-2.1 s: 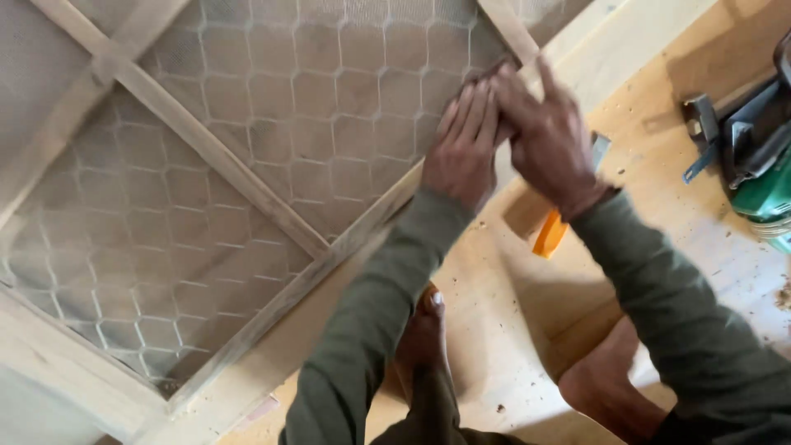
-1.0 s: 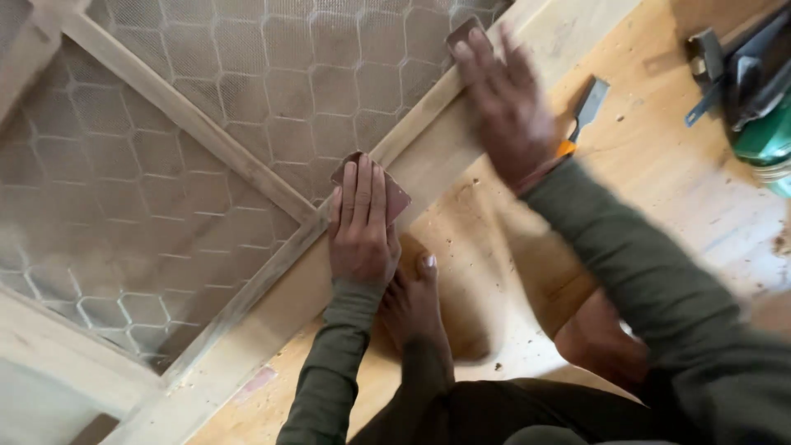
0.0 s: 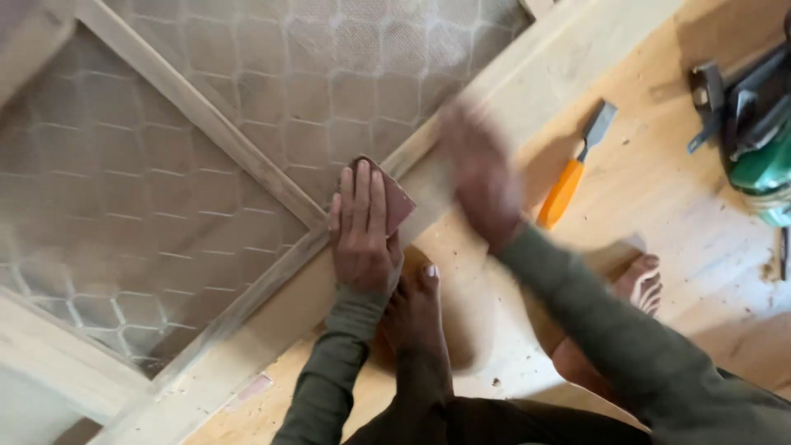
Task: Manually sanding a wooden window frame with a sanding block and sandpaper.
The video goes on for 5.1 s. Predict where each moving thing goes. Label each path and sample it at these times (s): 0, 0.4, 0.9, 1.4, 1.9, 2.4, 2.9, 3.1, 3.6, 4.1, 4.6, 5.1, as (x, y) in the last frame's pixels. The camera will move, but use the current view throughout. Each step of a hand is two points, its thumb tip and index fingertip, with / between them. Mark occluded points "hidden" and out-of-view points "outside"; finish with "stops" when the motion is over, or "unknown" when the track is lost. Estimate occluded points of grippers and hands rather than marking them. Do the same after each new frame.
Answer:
larger maroon sandpaper piece: (381, 195) (383, 176) (411, 162) (387, 195) (386, 198) (411, 207) (412, 227) (415, 221) (413, 218) (415, 216) (410, 223) (411, 225)
smaller maroon sandpaper piece: (428, 131) (422, 143) (426, 132) (429, 123) hidden hidden hidden (491, 79) (413, 154) (473, 79) (470, 84) (432, 145)
left hand: (387, 213)/(372, 166) (391, 202)/(387, 153) (440, 183)/(434, 143) (424, 232)/(399, 180) (440, 232)/(388, 184) (452, 244)/(407, 192) (429, 251)/(395, 209) (430, 242)/(393, 205) (430, 247)/(397, 207) (422, 243)/(397, 206) (424, 236)/(399, 205) (425, 235)/(399, 204)
right hand: (434, 194)/(403, 168) (466, 164)/(435, 133) (553, 81)/(532, 46) (463, 162)/(441, 132) (459, 136)/(468, 87) (475, 102)/(466, 61) (454, 159)/(454, 113) (478, 132)/(476, 106) (442, 146)/(437, 93) (473, 135)/(472, 104) (456, 145)/(497, 65) (434, 162)/(448, 97)

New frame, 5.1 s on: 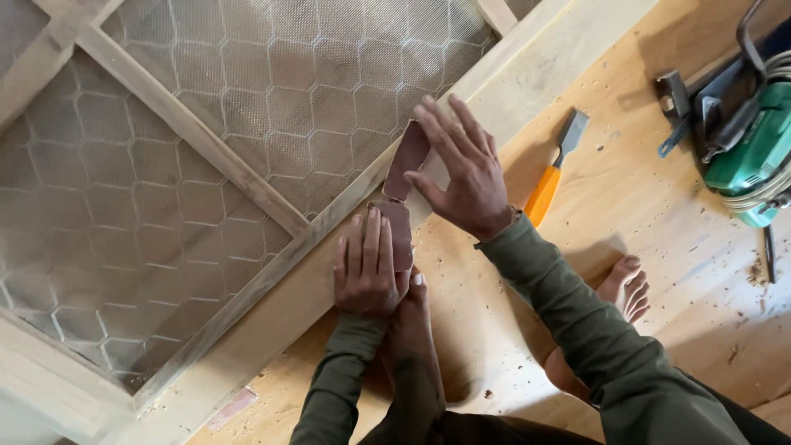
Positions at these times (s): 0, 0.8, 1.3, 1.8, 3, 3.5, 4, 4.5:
larger maroon sandpaper piece: (391, 237) (389, 240) (390, 251) (389, 243) (395, 237) (501, 116) (360, 281) (424, 205)
smaller maroon sandpaper piece: (407, 159) (429, 128) hidden hidden hidden hidden (420, 186) (463, 144)
left hand: (404, 247)/(379, 217) (397, 252)/(381, 218) (398, 258)/(381, 226) (397, 259)/(380, 223) (404, 257)/(390, 217) (521, 181)/(522, 91) (404, 300)/(361, 244) (464, 250)/(422, 185)
right hand: (410, 176)/(419, 114) (414, 147)/(444, 75) (367, 102)/(376, 52) (409, 61)/(423, 9) (435, 80)/(495, 4) (558, 86)/(588, 29) (444, 241)/(436, 179) (461, 209)/(472, 141)

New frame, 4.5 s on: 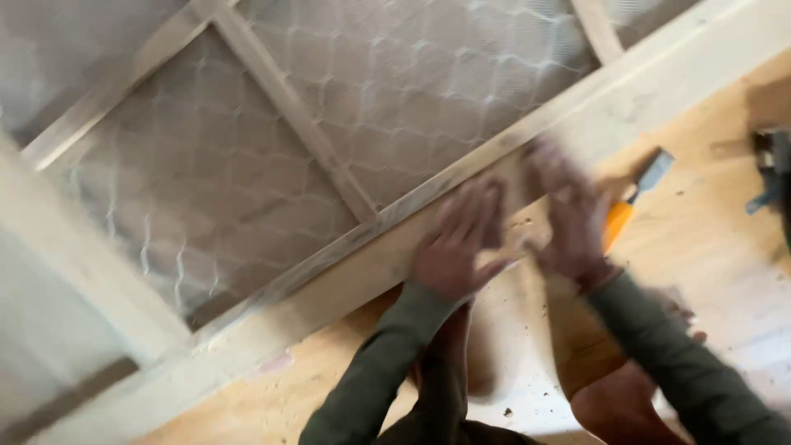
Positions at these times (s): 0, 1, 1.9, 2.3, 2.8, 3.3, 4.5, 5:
larger maroon sandpaper piece: (487, 210) (174, 405) (104, 404) (100, 408) (107, 422) hidden hidden hidden
smaller maroon sandpaper piece: (539, 158) (208, 381) (199, 388) (195, 394) (190, 400) (118, 325) hidden (75, 242)
left hand: (517, 262)/(491, 191) (206, 401)/(170, 383) (109, 412)/(101, 394) (111, 414)/(90, 394) (121, 427)/(93, 405) (169, 413)/(120, 366) (11, 151)/outside (155, 330)/(127, 271)
right hand: (523, 221)/(549, 157) (253, 431)/(202, 396) (237, 418)/(216, 361) (223, 420)/(187, 400) (197, 387)/(190, 385) (142, 363)/(112, 329) outside (94, 307)/(77, 249)

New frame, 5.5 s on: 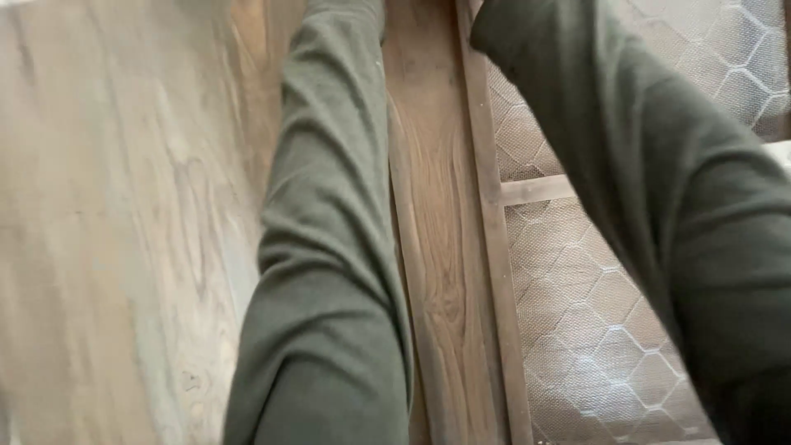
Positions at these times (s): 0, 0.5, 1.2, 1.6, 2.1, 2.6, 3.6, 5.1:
larger maroon sandpaper piece: hidden hidden hidden hidden hidden outside (244, 363) outside
smaller maroon sandpaper piece: (478, 385) outside (457, 263) (482, 332) (473, 409) outside (274, 413) outside
right hand: (410, 184)/(415, 109) outside/(492, 438) (454, 318)/(449, 267) (486, 393)/(468, 345) outside/(465, 418) outside outside/(262, 432) outside

